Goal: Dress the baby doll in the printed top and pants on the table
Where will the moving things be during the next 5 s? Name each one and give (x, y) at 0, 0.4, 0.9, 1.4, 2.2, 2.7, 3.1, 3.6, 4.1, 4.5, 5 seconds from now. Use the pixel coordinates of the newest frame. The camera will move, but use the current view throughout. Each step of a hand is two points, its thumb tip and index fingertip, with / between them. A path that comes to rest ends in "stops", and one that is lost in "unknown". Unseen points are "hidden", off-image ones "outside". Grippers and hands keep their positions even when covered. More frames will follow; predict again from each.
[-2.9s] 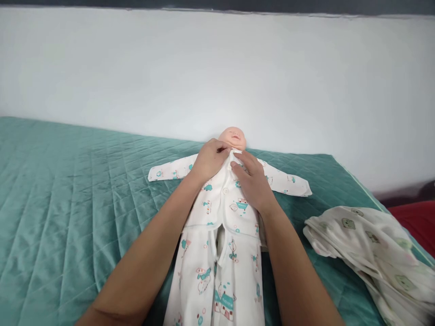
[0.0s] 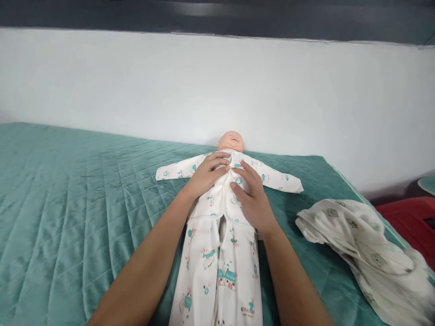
white printed baby top: (225, 187) (224, 187) (227, 189) (229, 187) (226, 182) (226, 183) (227, 183) (200, 178) (193, 176) (195, 188) (257, 173)
left hand: (229, 167)/(232, 167) (230, 169)/(231, 168) (231, 170)/(235, 174) (228, 184)/(231, 188) (222, 191)/(221, 192) (224, 186)/(225, 191) (228, 189)/(228, 186) (197, 164)/(192, 169) (175, 170)/(178, 163) (202, 163)/(204, 155) (187, 159)/(194, 155)
right hand: (232, 183)/(231, 169) (232, 184)/(229, 170) (236, 182)/(237, 174) (239, 181)/(235, 185) (231, 188)/(228, 189) (228, 190)/(223, 190) (225, 189)/(227, 190) (259, 171)/(257, 173) (276, 180)/(280, 176) (257, 173)/(253, 162) (273, 169)/(263, 162)

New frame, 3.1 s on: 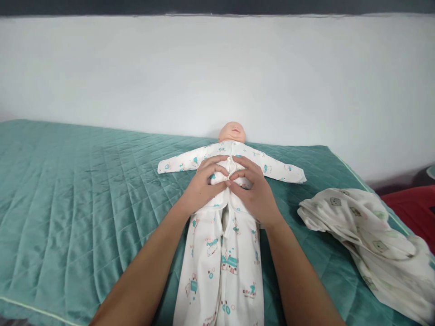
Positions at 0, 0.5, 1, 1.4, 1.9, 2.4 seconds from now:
white printed baby top: (229, 174) (202, 170) (195, 168) (197, 181) (260, 164) (253, 162)
left hand: (230, 180)/(229, 177) (198, 156)/(194, 161) (176, 163)/(180, 156) (203, 155)/(205, 148) (188, 152)/(195, 147) (191, 153)/(196, 150)
right hand: (227, 180)/(229, 181) (261, 161)/(259, 163) (279, 171)/(282, 167) (259, 164)/(255, 153) (276, 160)/(265, 153) (259, 152)/(251, 144)

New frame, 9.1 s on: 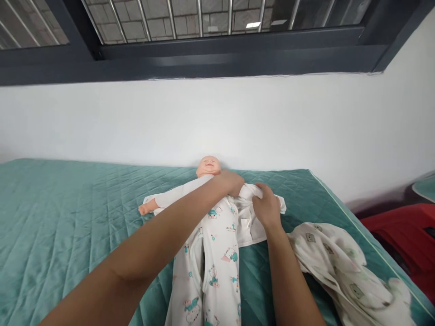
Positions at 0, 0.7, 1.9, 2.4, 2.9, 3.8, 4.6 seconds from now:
white printed baby pants: (207, 261) (207, 261) (195, 261) (194, 268) (188, 313) outside outside
left hand: (232, 195)/(236, 193) (232, 189)/(236, 186) (195, 199)/(195, 187) (199, 209)/(191, 203) (198, 209)/(194, 204) (179, 237)/(179, 237) (182, 242)/(180, 240)
right hand: (257, 196)/(254, 183) (265, 199)/(261, 186) (207, 197)/(209, 186) (204, 209)/(211, 201) (204, 211)/(213, 218) (212, 247)/(223, 255) (215, 250)/(228, 259)

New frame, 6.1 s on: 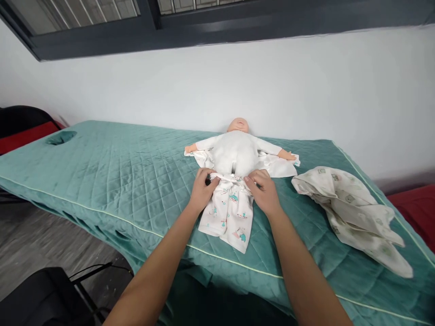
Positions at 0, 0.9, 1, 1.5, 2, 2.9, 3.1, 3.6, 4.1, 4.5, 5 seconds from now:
white printed baby pants: (228, 210) (233, 210) (233, 209) (231, 207) (233, 209) (230, 211) (229, 216) (224, 235) (221, 210) (196, 188) (169, 196)
left hand: (217, 177)/(217, 175) (219, 175)/(216, 177) (219, 175)/(216, 178) (217, 174)/(216, 181) (219, 196)/(216, 194) (218, 231)/(214, 213) (212, 225)/(210, 218) (185, 237)/(198, 222) (167, 140)/(160, 131) (157, 124)/(133, 122) (88, 93)/(106, 117)
right hand: (245, 177)/(252, 189) (245, 182)/(251, 193) (246, 181)/(251, 193) (237, 192)/(247, 194) (242, 188)/(248, 192) (237, 230)/(240, 212) (240, 233)/(241, 220) (230, 254)/(240, 243) (233, 232)/(257, 201) unknown

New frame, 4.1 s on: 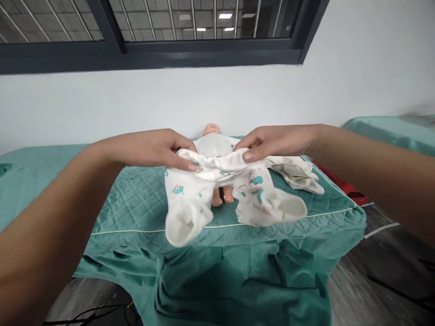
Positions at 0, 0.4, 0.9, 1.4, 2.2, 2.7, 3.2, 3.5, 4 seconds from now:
baby doll: (215, 145) (215, 145) (215, 145) (215, 145) (215, 145) (208, 145) (157, 147) (146, 149) (143, 151)
white printed baby top: (243, 152) (243, 152) (243, 152) (243, 152) (243, 152) (243, 152) (243, 152) (243, 152) (205, 153)
white printed baby pants: (224, 179) (212, 162) (201, 166) (193, 175) (191, 205) stops
left hand: (184, 138)/(175, 134) (196, 123)/(175, 126) (171, 111)/(158, 124) (150, 112)/(130, 130) (199, 159)/(200, 164) (210, 146)/(213, 149) (148, 147)/(157, 155) (133, 153)/(135, 161) (196, 191)/(193, 184)
right hand: (243, 163)/(248, 154) (224, 114)/(228, 130) (188, 101)/(213, 128) (209, 121)/(238, 126) (218, 157)/(218, 145) unknown

